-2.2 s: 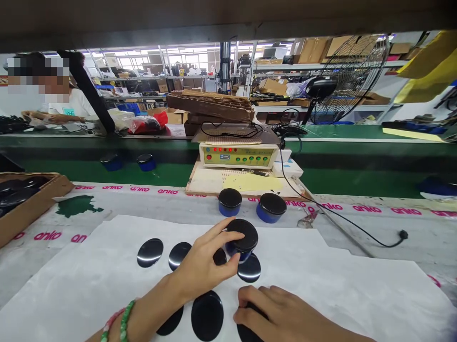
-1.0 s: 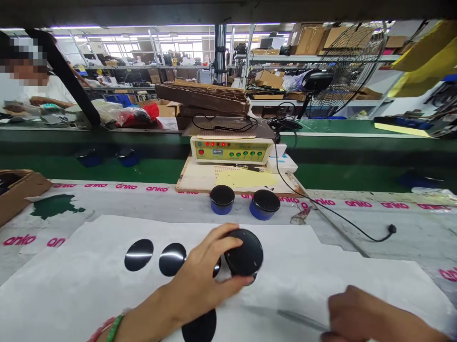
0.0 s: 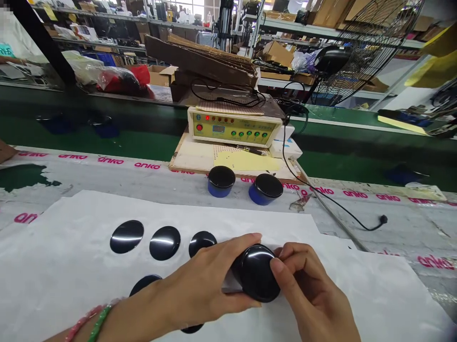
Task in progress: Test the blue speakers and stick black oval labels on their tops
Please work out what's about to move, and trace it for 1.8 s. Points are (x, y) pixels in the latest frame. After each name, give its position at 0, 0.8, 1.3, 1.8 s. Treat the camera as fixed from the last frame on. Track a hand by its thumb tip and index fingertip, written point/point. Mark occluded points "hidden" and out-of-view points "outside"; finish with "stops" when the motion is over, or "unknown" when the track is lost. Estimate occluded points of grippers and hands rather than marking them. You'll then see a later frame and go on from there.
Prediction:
blue round speaker: (254, 273) (259, 274) (218, 197) hidden
black oval label: (260, 273) (263, 274) (215, 191) hidden
left hand: (253, 306)/(262, 237) (256, 301)/(276, 250) (215, 200)/(219, 171) (177, 120)/(177, 119)
right hand: (277, 257)/(282, 280) (275, 255)/(291, 283) unknown

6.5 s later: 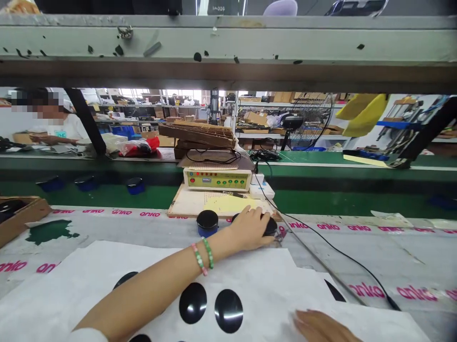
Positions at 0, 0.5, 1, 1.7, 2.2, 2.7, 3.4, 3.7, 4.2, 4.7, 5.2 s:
blue round speaker: (207, 223) (207, 223) (207, 223) (207, 223) (207, 223) (222, 260) (226, 300) (228, 302) (231, 307) (234, 302) (190, 221)
blue round speaker: (236, 219) (236, 219) (236, 219) (236, 219) (236, 219) (236, 219) (236, 219) (236, 219) (236, 219) (236, 219) (220, 221)
blue round speaker: (268, 227) (244, 223) stops
black oval label: (228, 311) (228, 311) (228, 311) (229, 299) (314, 276) (285, 289) (238, 310) (239, 312) (239, 312) (239, 307) (191, 217)
left hand: (277, 240)/(272, 217) (252, 235)/(246, 214) (209, 276)/(225, 252) (206, 271)/(223, 252) (202, 273)/(224, 265) (224, 275)/(217, 235) outside/(240, 281) outside/(239, 280) outside/(237, 277) (242, 341)/(247, 282) (197, 233)/(206, 218)

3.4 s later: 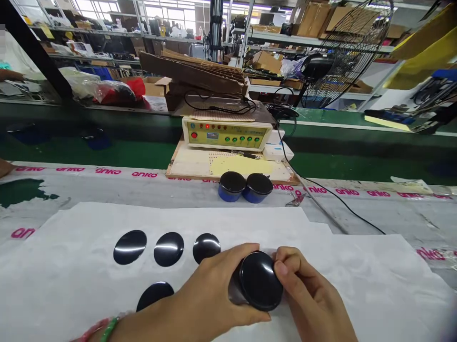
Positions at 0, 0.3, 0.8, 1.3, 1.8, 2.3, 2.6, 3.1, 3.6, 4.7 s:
blue round speaker: (255, 281) (255, 281) (254, 282) (258, 277) (197, 184) (190, 185) stops
blue round speaker: (231, 186) (231, 186) (231, 186) (231, 186) (230, 184) (225, 255) (212, 231) (205, 226) (233, 252) (242, 295)
black oval label: (261, 280) (260, 280) (259, 280) (260, 276) (198, 180) (190, 179) stops
black oval label: (201, 308) (201, 308) (201, 308) (201, 308) (201, 308) (201, 308) (201, 308) (187, 320) (307, 281) (247, 294)
left hand: (266, 322)/(258, 249) (269, 322)/(257, 247) (264, 318)/(253, 243) (265, 309)/(276, 257) (208, 200)/(218, 181) (228, 290)/(239, 239) (208, 246)/(217, 223) (195, 240)/(211, 216) (208, 262)/(228, 245) outside/(245, 248)
right hand: (278, 262)/(281, 283) (275, 266)/(281, 286) (277, 265)/(283, 287) (281, 262)/(298, 290) (226, 195)/(233, 173) (248, 278)/(239, 232) (196, 334)/(190, 298) (192, 308)/(193, 309) (307, 264)/(305, 265) unknown

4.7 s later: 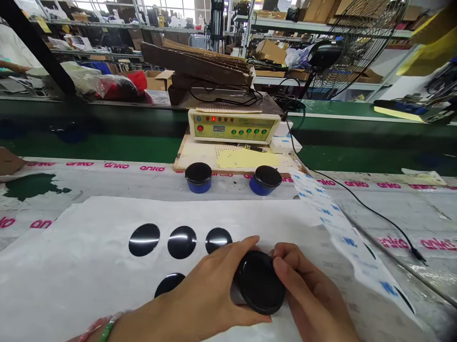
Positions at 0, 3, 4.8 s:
blue round speaker: (256, 282) (101, 131) (101, 131)
blue round speaker: (266, 181) (277, 180) (228, 177)
black oval label: (261, 281) (99, 125) (99, 125)
left hand: (265, 327)/(256, 238) (275, 209)/(286, 180) outside/(319, 274)

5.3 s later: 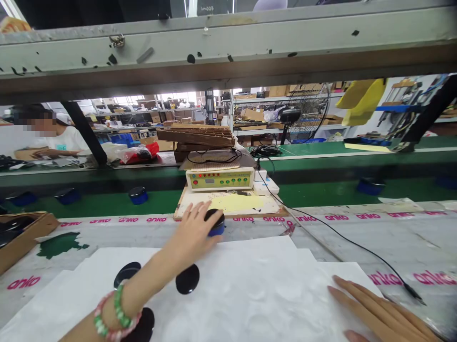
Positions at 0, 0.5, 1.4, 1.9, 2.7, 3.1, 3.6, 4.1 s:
blue round speaker: (214, 222) (256, 296) (246, 294) (182, 247) (192, 258) (209, 289) (207, 288) (204, 283)
black oval label: (187, 278) (187, 278) (187, 278) (187, 278) (203, 271) (200, 275) (201, 279) (199, 275)
left hand: (223, 236)/(227, 217) (255, 325)/(258, 270) (251, 327)/(245, 250) (182, 240)/(183, 234) (205, 273)/(193, 240) (227, 329)/(220, 258) (226, 327)/(222, 261) (226, 325)/(218, 256)

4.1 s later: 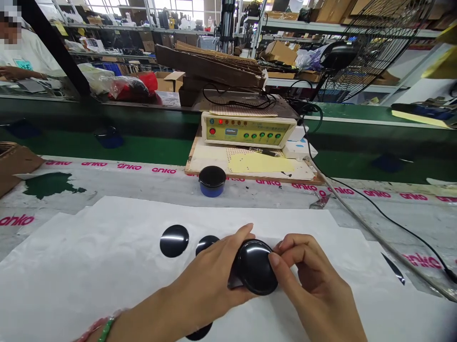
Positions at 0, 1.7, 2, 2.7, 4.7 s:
blue round speaker: (212, 181) (232, 232) (233, 234) (228, 233) (155, 144)
blue round speaker: (252, 267) (131, 139) stops
black oval label: (212, 176) (234, 228) (236, 229) (230, 226) (154, 135)
black oval label: (258, 267) (129, 132) stops
left hand: (256, 290)/(252, 224) (242, 255)/(245, 222) (224, 250)/(241, 216) (219, 241)/(234, 218) outside/(221, 341)

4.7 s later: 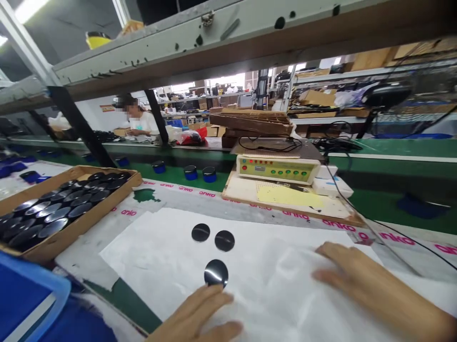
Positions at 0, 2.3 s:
white backing sheets: (257, 280) outside

